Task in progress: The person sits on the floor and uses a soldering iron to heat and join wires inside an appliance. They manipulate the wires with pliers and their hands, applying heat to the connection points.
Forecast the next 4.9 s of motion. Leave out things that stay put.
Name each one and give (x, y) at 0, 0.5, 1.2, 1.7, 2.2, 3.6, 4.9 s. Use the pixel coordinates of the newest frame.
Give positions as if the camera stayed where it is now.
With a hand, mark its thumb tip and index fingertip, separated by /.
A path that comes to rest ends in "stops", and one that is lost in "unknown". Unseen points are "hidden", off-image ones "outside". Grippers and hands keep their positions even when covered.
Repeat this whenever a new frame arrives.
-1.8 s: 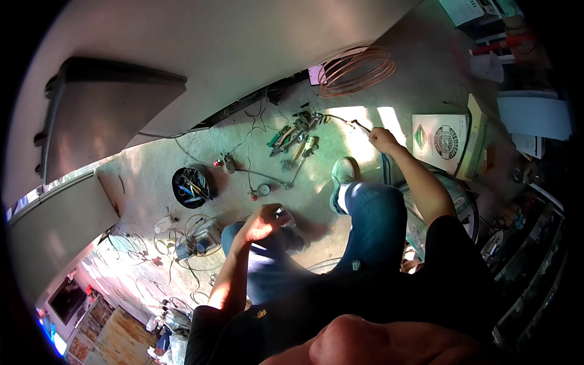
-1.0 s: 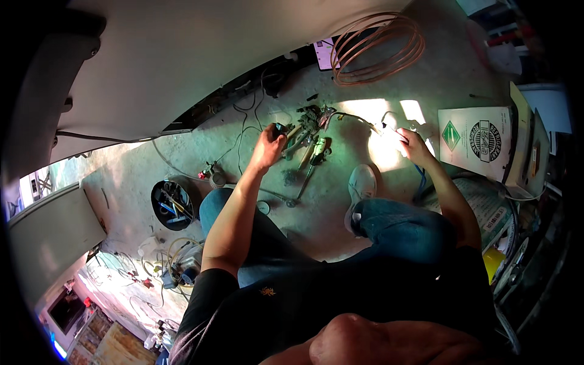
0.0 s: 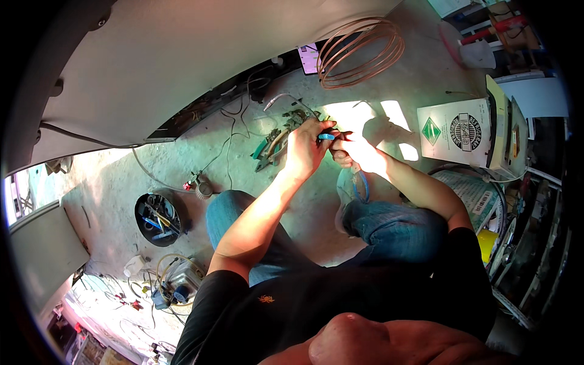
gas brazing torch with blue hoses: (328, 133) (325, 137) (345, 119) (326, 125) (322, 124) (375, 111) (324, 93)
teal lighter: (326, 137) (326, 135) (261, 98) (253, 106) (257, 101) (321, 189) (321, 189)
left hand: (335, 138)/(330, 122) (331, 138)/(328, 124) (268, 98)/(273, 99) (238, 96)/(256, 108) (241, 99)/(258, 96) (277, 117)/(263, 109) (264, 141)/(254, 128)
right hand: (335, 144)/(338, 147) (329, 144)/(327, 150) (347, 126)/(338, 134) (337, 113)/(323, 137) (334, 108)/(315, 134) (384, 98)/(370, 121) (323, 101)/(327, 97)

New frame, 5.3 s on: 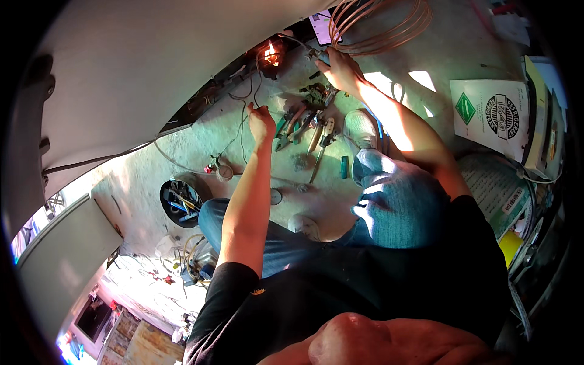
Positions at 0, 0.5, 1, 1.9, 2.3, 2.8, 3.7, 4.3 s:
left hand: (262, 106)/(253, 103) (258, 101)/(264, 108) (257, 97)/(264, 109) (263, 96)/(269, 106) (259, 97)/(265, 109) (259, 98)/(262, 111) (258, 96)/(263, 107) (258, 97)/(266, 101)
right hand: (317, 61)/(327, 55) (317, 68)/(327, 64) (314, 69)/(325, 63) (313, 56)/(332, 67) (308, 59)/(330, 68) (308, 61)/(330, 68) (314, 65)/(327, 62) (315, 66)/(328, 64)

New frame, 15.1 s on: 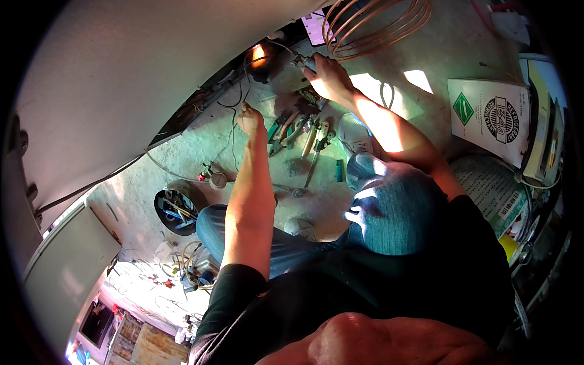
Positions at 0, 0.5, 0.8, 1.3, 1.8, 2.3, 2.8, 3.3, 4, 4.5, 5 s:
gas brazing torch with blue hoses: (307, 62) (304, 62) (304, 63) (303, 62) (304, 63) (309, 63) (302, 63) (304, 63) (307, 65) (314, 66) (340, 81)
thin copper tube with pressure gauge: (244, 107) (241, 108) (241, 108) (239, 109) (240, 108) (244, 107) (237, 109) (239, 110) (240, 109) (242, 117) (252, 118)
left hand: (244, 101)/(253, 114) (240, 102)/(252, 113) (240, 102)/(249, 113) (240, 101)/(249, 112) (241, 102)/(251, 112) (240, 102)/(250, 113) (240, 103)/(245, 113) (239, 103)/(249, 115) (236, 104)/(249, 115) (241, 112)/(251, 125) (252, 114)/(255, 128)
right hand: (304, 70)/(316, 66) (303, 70)/(315, 66) (303, 70)/(314, 66) (302, 69)/(315, 65) (302, 70)/(314, 67) (302, 70)/(314, 67) (301, 70)/(313, 67) (301, 70)/(313, 67) (302, 71)/(313, 69) (312, 74)/(323, 65) (336, 91)/(344, 78)

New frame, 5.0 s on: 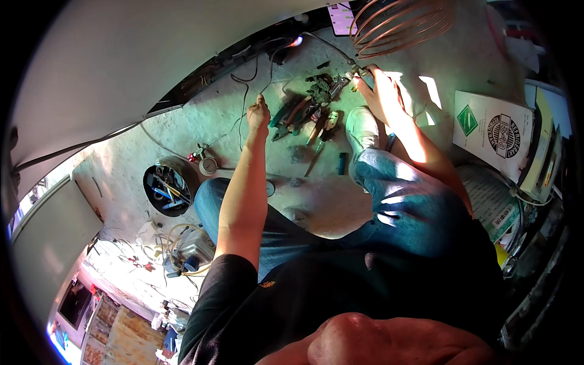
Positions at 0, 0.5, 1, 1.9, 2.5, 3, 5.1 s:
gas brazing torch with blue hoses: (361, 73) (390, 95) (399, 102) (389, 89) (371, 82) (379, 69) (406, 92)
thin copper tube with pressure gauge: (259, 99) (267, 105) (263, 107) (240, 127) (236, 134) (236, 129) (253, 119)
left hand: (260, 94)/(261, 109) (268, 99)/(271, 115) (273, 108)/(270, 113) (214, 129)/(219, 130) (201, 169)/(201, 169) (215, 135)/(215, 136) (224, 119)/(224, 122)
right hand: (357, 81)/(365, 71) (390, 101)/(394, 95) (404, 110)/(401, 109) (382, 93)/(393, 90) (355, 89)/(368, 85) (367, 82)/(375, 74) (402, 101)/(406, 93)

